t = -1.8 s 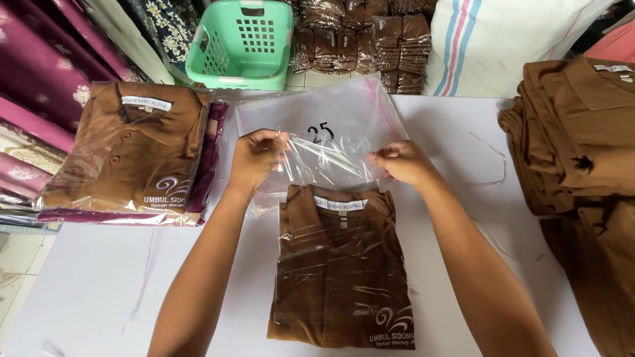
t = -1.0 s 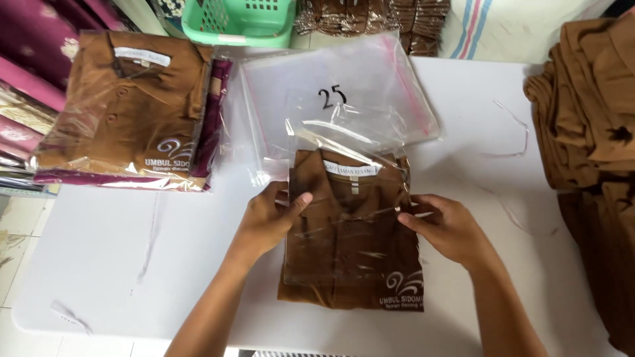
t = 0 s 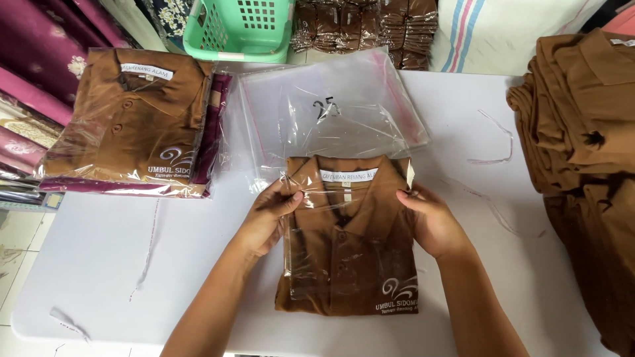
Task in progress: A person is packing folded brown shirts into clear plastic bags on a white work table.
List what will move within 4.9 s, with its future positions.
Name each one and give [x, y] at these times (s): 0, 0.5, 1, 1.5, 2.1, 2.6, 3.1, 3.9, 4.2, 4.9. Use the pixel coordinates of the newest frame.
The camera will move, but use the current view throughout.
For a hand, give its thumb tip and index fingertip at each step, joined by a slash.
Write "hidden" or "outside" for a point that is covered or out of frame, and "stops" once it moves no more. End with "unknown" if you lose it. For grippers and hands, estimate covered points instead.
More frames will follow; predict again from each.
folded brown polo shirt: [348, 236] [351, 243] [352, 248] [357, 249] [357, 254] [356, 259] [358, 264] [353, 258] [357, 278] [374, 295]
clear plastic bag: [348, 206] [352, 210] [354, 215] [357, 223] [355, 225] [356, 227] [358, 226] [352, 235] [355, 253] [375, 266]
left hand: [299, 195]/[301, 186] [307, 187]/[303, 178] [305, 216]/[281, 198] [302, 246]/[297, 231] [316, 235]/[310, 221] [311, 212]/[312, 207] [296, 200]/[309, 195] [294, 252]/[291, 245] [290, 283]/[287, 273] [307, 269]/[305, 276]
right hand: [396, 190]/[397, 196] [395, 196]/[409, 202] [416, 229]/[406, 203] [415, 233]/[426, 216] [413, 232]/[402, 226] [418, 226]/[402, 220] [426, 203]/[405, 209] [414, 260]/[411, 255] [424, 286]/[420, 275] [448, 293]/[437, 285]

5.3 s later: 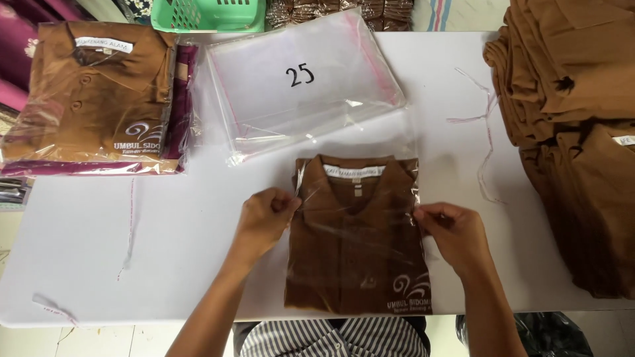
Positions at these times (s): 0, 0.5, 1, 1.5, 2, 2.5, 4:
folded brown polo shirt: [357, 238] [355, 242] [356, 241] [358, 243] [375, 174] [375, 161] [366, 148]
clear plastic bag: [357, 214] [354, 219] [353, 219] [355, 221] [366, 196] [370, 169] [363, 160]
left hand: [295, 204]/[293, 208] [293, 216]/[286, 221] [290, 215]/[283, 215] [288, 268]/[302, 256] [277, 166]/[267, 173] [275, 151]/[263, 139] [253, 139]/[253, 114]
right hand: [414, 211]/[415, 210] [415, 231]/[413, 227] [419, 221]/[418, 210] [424, 261]/[417, 254] [483, 145]/[515, 183] [470, 126]/[487, 142] [487, 120]/[488, 105]

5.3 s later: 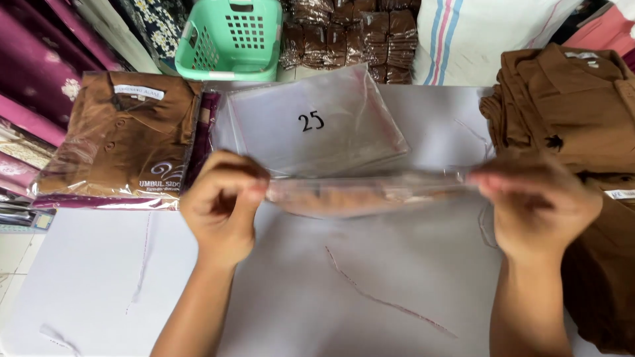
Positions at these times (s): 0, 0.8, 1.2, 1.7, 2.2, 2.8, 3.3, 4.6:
folded brown polo shirt: [365, 196] [357, 284] [358, 266] [355, 237] [348, 237] stops
clear plastic bag: [365, 193] [357, 286] [358, 273] [356, 251] [351, 252] stops
left hand: [259, 181]/[260, 186] [297, 237]/[274, 233] [294, 212]/[293, 209] [307, 172]/[313, 172] [352, 212]/[335, 175] [351, 216]/[331, 178] [353, 236]/[344, 193] [303, 227]/[279, 205]
right hand: [479, 175]/[492, 176] [426, 282]/[413, 265] [391, 225]/[390, 208] [397, 190]/[393, 192] [355, 205]/[350, 173] [352, 206]/[350, 178] [354, 226]/[347, 197] [387, 235]/[407, 210]

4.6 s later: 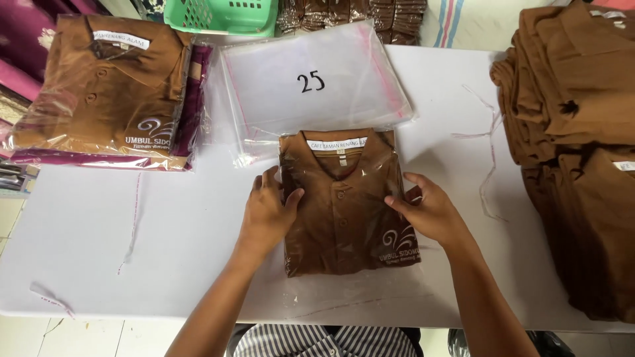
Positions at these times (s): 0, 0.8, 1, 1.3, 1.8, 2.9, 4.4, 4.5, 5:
folded brown polo shirt: [347, 203] [362, 185] [338, 169] [337, 168] [332, 201] [331, 200] [322, 171] [320, 176] [329, 217]
clear plastic bag: [349, 220] [361, 201] [338, 188] [336, 182] [332, 216] [332, 216] [333, 169] [329, 172] [332, 203]
left hand: [300, 191]/[276, 168] [362, 124]/[352, 123] [345, 114]/[349, 96] [294, 112]/[289, 86] [294, 159]/[258, 132] [295, 167]/[281, 139] [290, 143]/[279, 137] [282, 149]/[272, 146] [281, 171]/[283, 137]
right hand: [387, 201]/[409, 177] [345, 182]/[394, 144] [412, 132]/[410, 128] [399, 159]/[391, 144] [371, 189]/[394, 165] [373, 196]/[398, 179] [408, 194]/[416, 131] [391, 202]/[415, 134] [384, 188]/[376, 154]

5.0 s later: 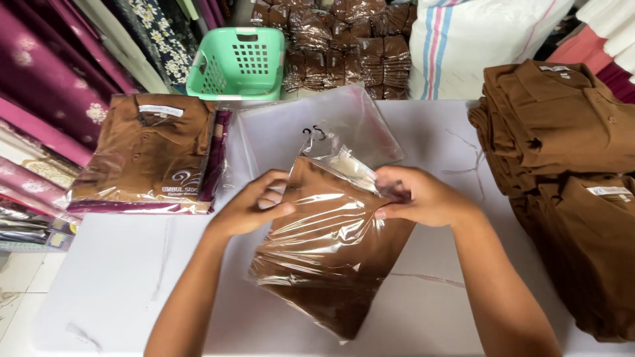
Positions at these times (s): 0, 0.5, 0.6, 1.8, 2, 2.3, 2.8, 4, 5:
folded brown polo shirt: [332, 245] [336, 235] [337, 236] [347, 254] stops
clear plastic bag: [335, 234] [338, 222] [338, 223] [347, 241] [346, 242] [350, 246] [351, 241] [353, 238] [351, 243]
left hand: [290, 207]/[291, 179] [308, 194]/[303, 174] [305, 200]/[300, 181] [285, 166]/[286, 167] [283, 165]/[285, 168] [334, 164]/[337, 163] [396, 167]/[396, 166] [398, 162]/[401, 159] [366, 162]/[360, 165]
right hand: [379, 217]/[369, 189] [395, 176]/[397, 174] [389, 184]/[388, 184] [396, 165]/[393, 165] [398, 165]/[394, 161] [395, 169]/[393, 165] [400, 169]/[398, 166] stops

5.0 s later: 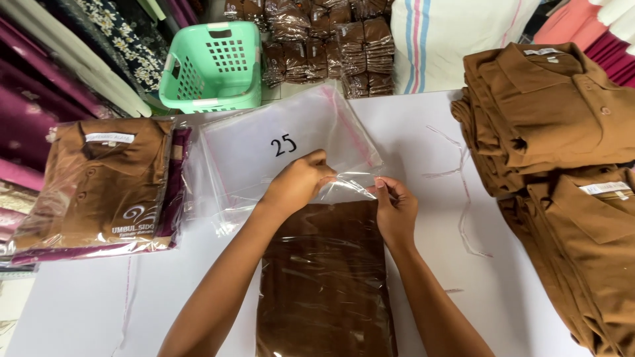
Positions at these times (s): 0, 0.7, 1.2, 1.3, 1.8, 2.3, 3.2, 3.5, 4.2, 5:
thin adhesive backing strip: [349, 182] [308, 178] [298, 183] [298, 185] [249, 176] [238, 210] [256, 232] stops
left hand: [334, 179]/[328, 182] [304, 168]/[301, 168] [289, 187]/[287, 186] [282, 187]/[280, 187] [224, 164]/[218, 170] [223, 228]/[222, 208] [235, 211]/[235, 209] [269, 199]/[263, 190] [267, 200]/[269, 198] [272, 198]/[271, 193]
right hand: [379, 182]/[374, 179] [379, 182]/[372, 180] [379, 183]/[374, 180] [378, 183]/[373, 180] [377, 183]/[372, 180] [382, 181]/[379, 181] [365, 188]/[368, 190] [365, 192]/[369, 193] [372, 194]/[374, 194] [378, 194]/[373, 190]

